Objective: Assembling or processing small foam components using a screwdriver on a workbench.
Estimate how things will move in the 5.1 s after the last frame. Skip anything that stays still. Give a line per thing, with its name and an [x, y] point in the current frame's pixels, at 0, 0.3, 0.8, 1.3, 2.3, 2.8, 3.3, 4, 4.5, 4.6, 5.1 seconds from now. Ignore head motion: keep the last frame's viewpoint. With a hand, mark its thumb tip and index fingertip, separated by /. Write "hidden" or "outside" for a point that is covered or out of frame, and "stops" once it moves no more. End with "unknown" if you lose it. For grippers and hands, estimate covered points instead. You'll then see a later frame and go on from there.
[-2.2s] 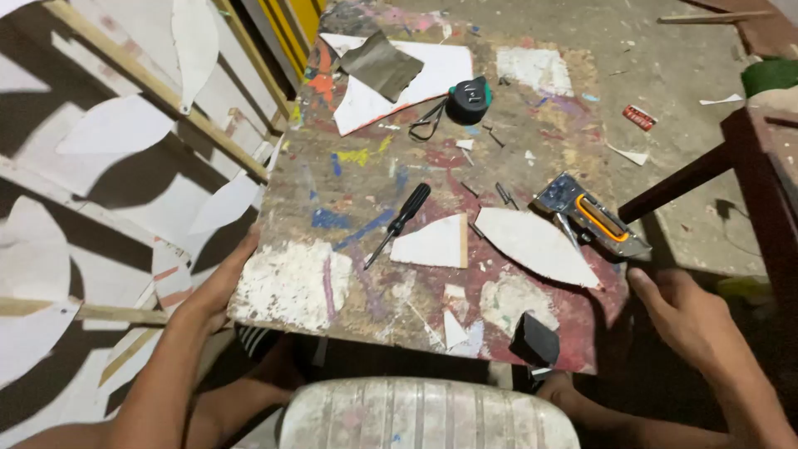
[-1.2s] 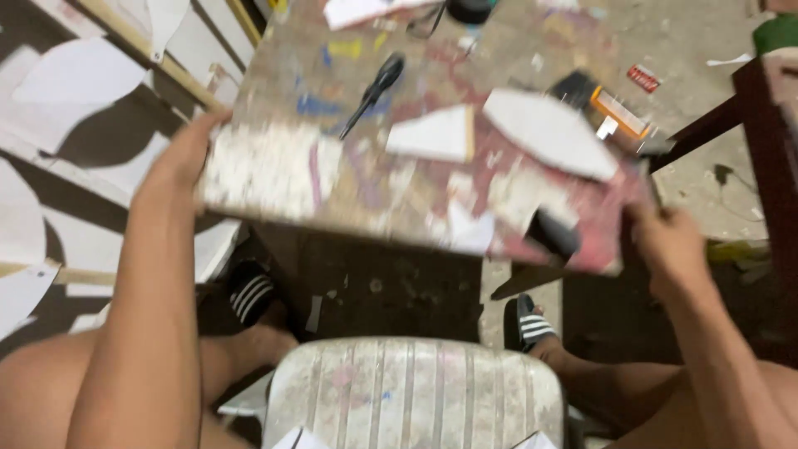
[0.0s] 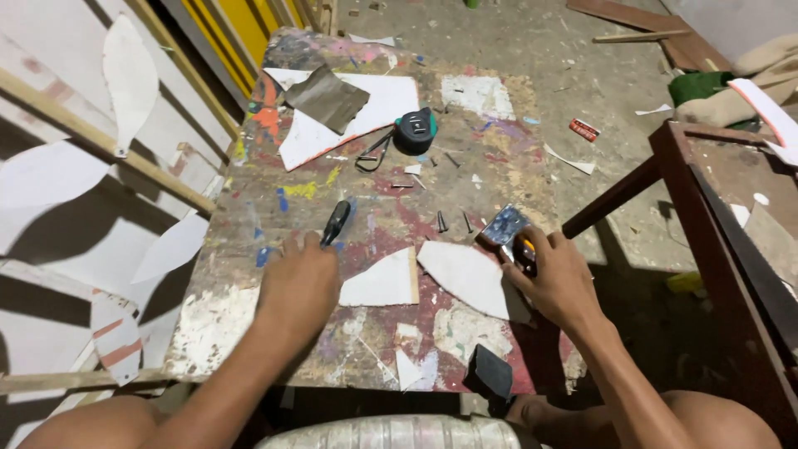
leaf-shaped white foam piece: [470, 277] [470, 277] [467, 279] [509, 271] [412, 269] [374, 287] [375, 317] [424, 321] [418, 329] [421, 330] [438, 317]
white foam offcut with tan edge: [383, 282] [407, 274] [410, 301] [342, 194] [318, 196] stops
folded black sandpaper: [489, 372] [489, 372] [489, 372] [489, 372] [465, 352] [454, 342] [484, 353] [452, 307] [428, 308] [429, 308] [456, 288]
black screwdriver: [334, 224] [375, 220] [368, 233] [369, 208] stops
left hand: [335, 277]/[321, 263] [402, 305]/[379, 266] [402, 333]/[396, 287] [331, 185]/[333, 186] [399, 256]/[395, 240] [371, 266]/[376, 258] [386, 303]/[391, 298] [428, 330]/[437, 297] [422, 335]/[426, 336] [428, 340]/[431, 334] [421, 346]/[441, 300]
right hand: [504, 267]/[524, 233] [502, 264]/[512, 232] [480, 332]/[474, 268] [538, 291]/[533, 274] [433, 327]/[417, 286] [441, 384]/[441, 328] [505, 344]/[489, 335] [465, 318]/[449, 287] [451, 332]/[435, 307] [453, 333]/[440, 308] [476, 314]/[463, 282]

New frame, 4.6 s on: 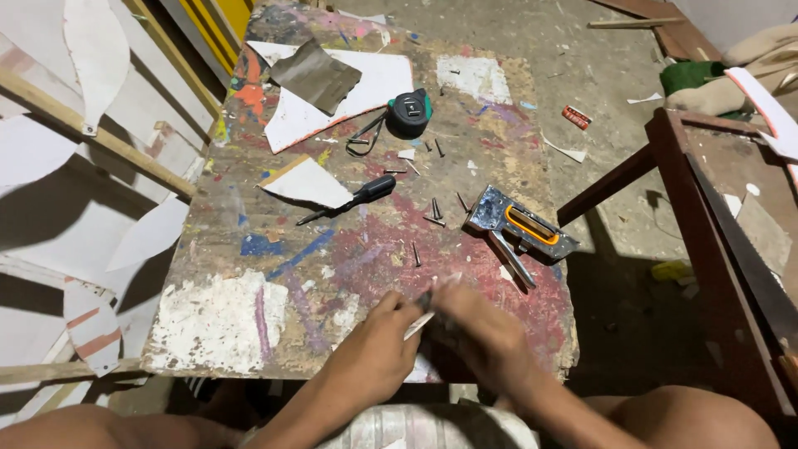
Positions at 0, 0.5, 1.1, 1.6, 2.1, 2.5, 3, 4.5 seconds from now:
leaf-shaped white foam piece: [418, 324] [434, 312] [435, 288] [460, 286] [444, 262] [456, 273] [455, 273] [435, 274]
folded black sandpaper: [426, 301] [451, 279] hidden hidden hidden hidden hidden hidden
left hand: [424, 333]/[427, 326] [417, 339]/[436, 291] [426, 345]/[442, 271] [482, 365]/[474, 291] [471, 308]/[474, 295] [454, 277]/[453, 288] [471, 319]/[480, 307] [442, 336]/[455, 317]
right hand: [450, 326]/[436, 300] [472, 305]/[459, 273] [491, 291]/[477, 258] [491, 289]/[488, 313] [493, 279]/[496, 300] [485, 288]/[484, 305] [490, 294]/[490, 314] [466, 301]/[460, 312]

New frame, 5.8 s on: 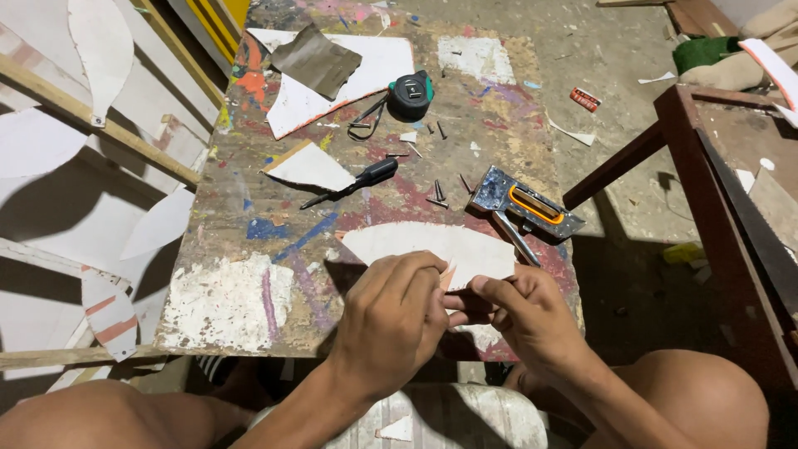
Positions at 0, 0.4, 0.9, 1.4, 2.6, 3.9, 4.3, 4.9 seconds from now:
leaf-shaped white foam piece: [431, 248] [460, 223] [455, 238] [443, 242] [445, 253] [459, 289] [461, 285] [453, 274]
left hand: [439, 289]/[437, 284] [424, 262]/[427, 256] [490, 289]/[489, 272] [457, 280]/[461, 275] [445, 296]/[436, 252] [446, 337]/[441, 300] [429, 321]/[431, 307] [393, 289]/[418, 263]
right hand: [471, 283]/[466, 290] [516, 261]/[514, 269] [505, 278]/[498, 288] [486, 279]/[477, 288] [475, 271]/[473, 296] [507, 291]/[492, 282] [525, 276]/[506, 287] [524, 247]/[523, 266]

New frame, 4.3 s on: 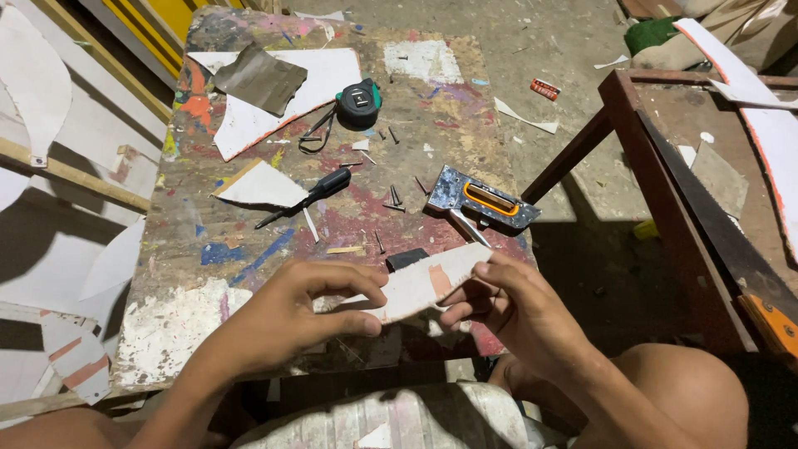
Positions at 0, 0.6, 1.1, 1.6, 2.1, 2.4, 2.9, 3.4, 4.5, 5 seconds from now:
leaf-shaped white foam piece: [411, 287] [403, 277] [397, 273] [351, 257] [363, 275] [366, 274] [386, 245] [380, 284] [374, 274] [378, 263]
left hand: [378, 327]/[382, 312] [336, 299]/[366, 270] [312, 318]/[329, 281] [261, 247]/[266, 234] [282, 249]/[277, 235] [284, 247]/[268, 239] [338, 279]/[347, 263] [302, 255]/[305, 238] [271, 236]/[266, 208] [256, 249]/[284, 244]
right hand: [476, 271]/[459, 284] [474, 242]/[474, 262] [471, 266]/[459, 236] [435, 287]/[432, 271] [431, 281]/[465, 311] [429, 272]/[468, 305] [443, 254]/[477, 285] [450, 277]/[487, 307] [449, 263]/[483, 297] [444, 256]/[476, 295]

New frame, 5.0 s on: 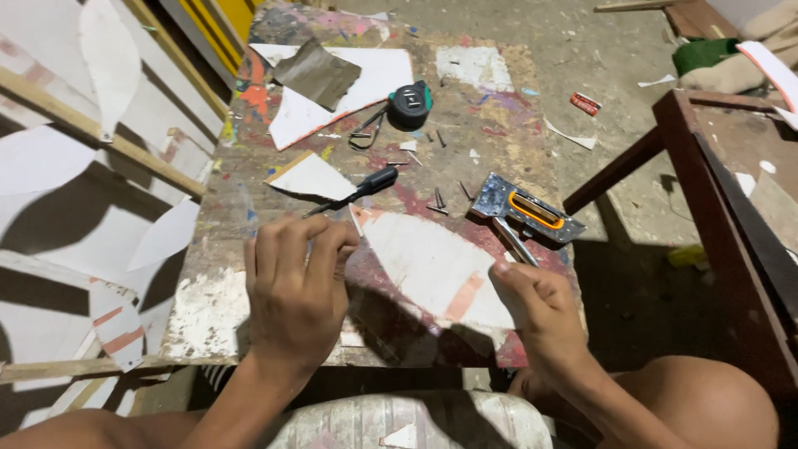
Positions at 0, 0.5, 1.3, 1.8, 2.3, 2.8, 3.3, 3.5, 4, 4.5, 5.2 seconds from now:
leaf-shaped white foam piece: [428, 266] [427, 266] [342, 274] [388, 348] [401, 365] [398, 357] [409, 313] [415, 307] [420, 304] [402, 313] [412, 325]
folded black sandpaper: hidden hidden [445, 270] [459, 257] [412, 295] [417, 279] [437, 282] [426, 282] [424, 287] [414, 293] [420, 301]
left hand: [321, 241]/[348, 239] [346, 228]/[349, 204] [306, 208]/[323, 214] [406, 263]/[423, 300] [406, 265]/[410, 308] [414, 288]/[425, 314] [428, 273]/[431, 281] [396, 341]/[427, 289] [378, 355]/[416, 305] [381, 351]/[402, 310] [385, 364]/[408, 313]
right hand: [496, 265]/[527, 308] [497, 261]/[517, 302] [440, 279]/[440, 247] [467, 260]/[452, 244] [442, 318]/[420, 290] [445, 302]/[422, 279] [444, 303]/[438, 282] [442, 296]/[431, 277] [442, 294]/[430, 278] [450, 334]/[422, 303] [448, 337]/[427, 305]

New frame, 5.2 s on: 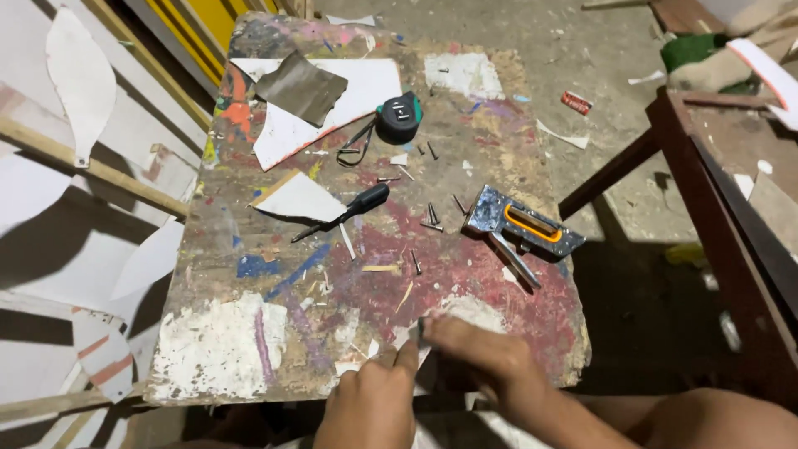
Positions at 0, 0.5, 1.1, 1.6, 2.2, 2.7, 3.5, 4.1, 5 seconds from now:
leaf-shaped white foam piece: [415, 353] [416, 340] [414, 355] [408, 366] [436, 386] [418, 369] [420, 367] [426, 367] [435, 365]
folded black sandpaper: [423, 331] [434, 313] [429, 322] [433, 316] [443, 348] [432, 335] [444, 326] [445, 327] [439, 332]
left hand: [388, 397]/[409, 339] [383, 390]/[405, 344] [383, 389]/[409, 353] [406, 380]/[418, 340] [417, 409]/[436, 362] [420, 389]/[412, 373] [417, 391]/[412, 371] [417, 398]/[420, 366] [422, 397]/[432, 356]
right hand: [453, 369]/[430, 334] [478, 341]/[436, 309] [448, 346]/[438, 318] [462, 338]/[436, 304] [469, 357]/[443, 339] [453, 349]/[437, 324] [467, 338]/[443, 318] [460, 342]/[439, 322] [466, 365]/[448, 330]

